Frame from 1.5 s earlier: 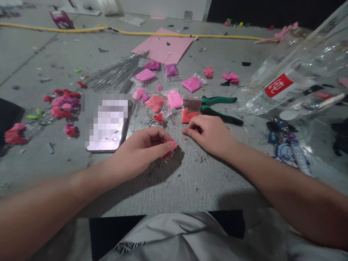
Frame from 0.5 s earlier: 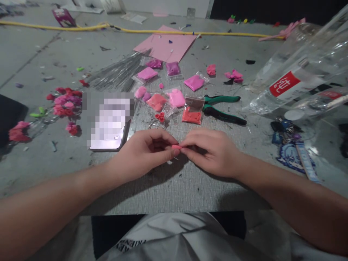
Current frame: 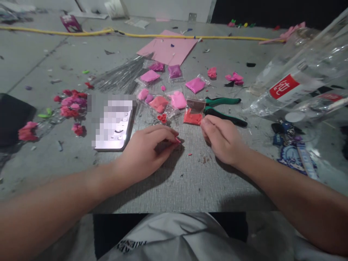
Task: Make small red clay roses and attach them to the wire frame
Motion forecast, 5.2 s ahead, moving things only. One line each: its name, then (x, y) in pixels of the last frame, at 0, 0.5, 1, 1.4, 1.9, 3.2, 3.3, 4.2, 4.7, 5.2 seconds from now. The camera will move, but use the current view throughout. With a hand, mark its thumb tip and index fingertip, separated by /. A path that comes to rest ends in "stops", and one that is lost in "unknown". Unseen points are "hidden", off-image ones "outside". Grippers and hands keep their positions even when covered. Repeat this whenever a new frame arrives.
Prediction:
small coral clay petal: hidden (190, 131) hidden hidden hidden (194, 151) (192, 154) (185, 157) (192, 155) (199, 152)
left hand: (176, 145)/(178, 146) (175, 146)/(182, 144) (173, 141)/(168, 114) (168, 132)/(154, 96) (186, 163)/(191, 160) (186, 155)/(182, 156) (187, 154)/(182, 157) (189, 157)/(186, 160) stops
right hand: (201, 123)/(210, 138) (191, 135)/(187, 133) (197, 127)/(193, 132) (192, 131)/(189, 130) (195, 128)/(191, 124) (198, 151)/(186, 143) (195, 156)/(184, 149) (192, 159)/(184, 158) (192, 159)/(182, 158) (199, 154)/(196, 154)

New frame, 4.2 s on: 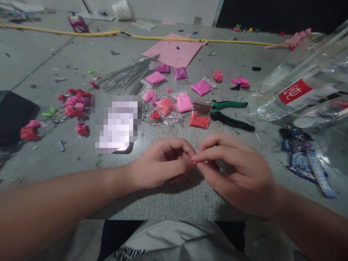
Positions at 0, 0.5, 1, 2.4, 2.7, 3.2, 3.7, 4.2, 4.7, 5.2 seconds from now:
tiny red clay rosebud: (196, 159) (196, 159) (196, 159) (196, 159) (196, 159) (196, 159) (196, 159) (196, 159) (201, 163) (211, 170)
small coral clay petal: (194, 162) (201, 160) (209, 157) (195, 165) (194, 168) (193, 172) (193, 170) (221, 126) (227, 131) (228, 178)
left hand: (199, 162)/(194, 165) (199, 161)/(194, 164) (199, 161)/(196, 165) (197, 166)/(194, 169) (194, 163)/(193, 167) (192, 170)/(189, 174) (190, 168)/(188, 174) (189, 159)/(190, 153) (197, 158)/(197, 160) (209, 168)/(221, 170)
right hand: (201, 164)/(194, 163) (201, 164)/(191, 163) (208, 159)/(206, 159) (194, 169)/(191, 165) (197, 167)/(190, 163) (191, 172)/(192, 164) (190, 174)/(195, 162) (219, 130)/(216, 138) (225, 133)/(219, 138) (221, 183)/(217, 174)

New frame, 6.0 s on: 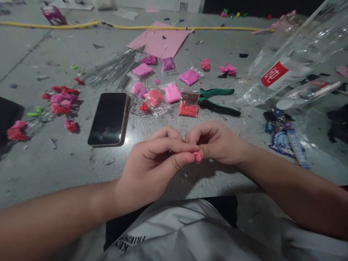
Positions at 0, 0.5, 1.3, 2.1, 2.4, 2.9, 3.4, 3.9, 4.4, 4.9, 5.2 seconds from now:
tiny red clay rosebud: (197, 156) (194, 151) (192, 150) (191, 153) (188, 149) (186, 144) (189, 145) (190, 146) (189, 146) (189, 151) (188, 154)
left hand: (195, 156)/(206, 154) (188, 154)/(199, 150) (188, 155)/(200, 150) (192, 159)/(191, 156) (189, 155)/(192, 149) (191, 150)/(192, 149) (189, 150)/(199, 150) (188, 153)/(202, 146) (186, 151)/(197, 145) (184, 157)/(193, 156) (178, 156)/(189, 155)
right hand: (190, 160)/(194, 155) (191, 154)/(193, 151) (190, 154)/(193, 151) (189, 155)/(194, 154) (185, 156)/(192, 152) (198, 139)/(194, 139) (191, 147)/(195, 147) (191, 154)/(194, 148) (198, 146)/(198, 141) (201, 131)/(198, 129) (196, 125)/(195, 128)

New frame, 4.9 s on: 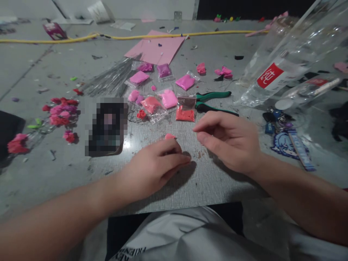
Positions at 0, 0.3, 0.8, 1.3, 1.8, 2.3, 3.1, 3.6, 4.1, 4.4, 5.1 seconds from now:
coral-pink clay lump: (170, 136) (170, 136) (175, 137) (175, 143) (173, 135) stops
small coral clay petal: hidden hidden hidden hidden (187, 130) (187, 133) (184, 147) (181, 159) (181, 155) (196, 144) (185, 151)
left hand: (183, 164)/(191, 163) (177, 163)/(189, 161) (175, 142)/(174, 139) (179, 147)/(179, 143) (174, 139)/(180, 131) (175, 139)/(177, 131) (187, 157)/(187, 162) (184, 155)/(183, 160) (182, 155)/(181, 162) (185, 154)/(182, 158) (183, 156)/(183, 162)
right hand: (197, 137)/(194, 136) (193, 131)/(192, 134) (182, 141)/(179, 140) (183, 138)/(183, 142) (184, 132)/(185, 132) (189, 135)/(181, 133) (179, 169)/(181, 162) (186, 161)/(178, 158) (186, 155)/(178, 154) (197, 147)/(193, 147) (181, 159)/(180, 158)

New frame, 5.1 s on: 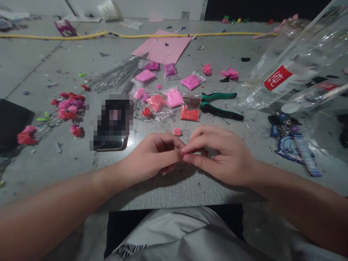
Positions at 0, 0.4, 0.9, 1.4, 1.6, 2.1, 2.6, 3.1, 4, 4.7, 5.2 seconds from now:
small coral clay petal: (190, 149) (184, 152) (184, 156) (187, 148) (184, 149) (185, 154) (184, 155) (184, 156) (201, 137) (212, 127) (228, 111)
left hand: (188, 154)/(187, 160) (185, 154)/(184, 159) (189, 155)/(187, 162) (189, 150)/(188, 156) (188, 149)/(185, 156) (187, 155)/(188, 161) (189, 157)/(188, 164) (188, 161)/(181, 164) (185, 163)/(197, 157) (187, 162)/(197, 160) (187, 159)/(194, 162)
right hand: (185, 157)/(185, 156) (191, 153)/(181, 155) (190, 155)/(181, 157) (192, 151)/(191, 154) (196, 139)/(201, 149) (185, 159)/(183, 156) (187, 158)/(185, 159) (183, 155)/(183, 155) (197, 138)/(197, 144) (207, 127)/(202, 141) (226, 105)/(200, 140)

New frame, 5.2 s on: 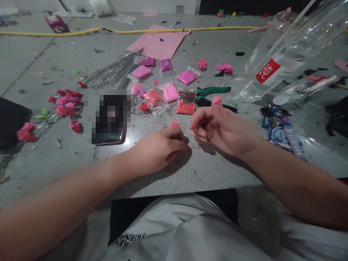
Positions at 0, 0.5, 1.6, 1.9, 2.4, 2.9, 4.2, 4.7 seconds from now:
tiny red clay rosebud: hidden hidden hidden (201, 135) (186, 128) (187, 134) (187, 131) (188, 129)
small coral clay petal: (216, 100) (239, 119) (232, 84) (231, 87) (195, 133) (193, 136) (189, 131) hidden
left hand: (183, 151)/(190, 153) (177, 137)/(186, 139) (204, 150)/(203, 153) (201, 138)/(202, 140) (186, 128)/(189, 130) (187, 134)/(191, 136) (185, 134)/(189, 129) (187, 136)/(189, 130)
right hand: (214, 94)/(193, 129) (241, 112)/(191, 135) (248, 73)/(204, 114) (241, 80)/(202, 119) (192, 131)/(189, 152) (190, 134)/(190, 153) (188, 130)/(190, 145) (188, 127)/(195, 142)

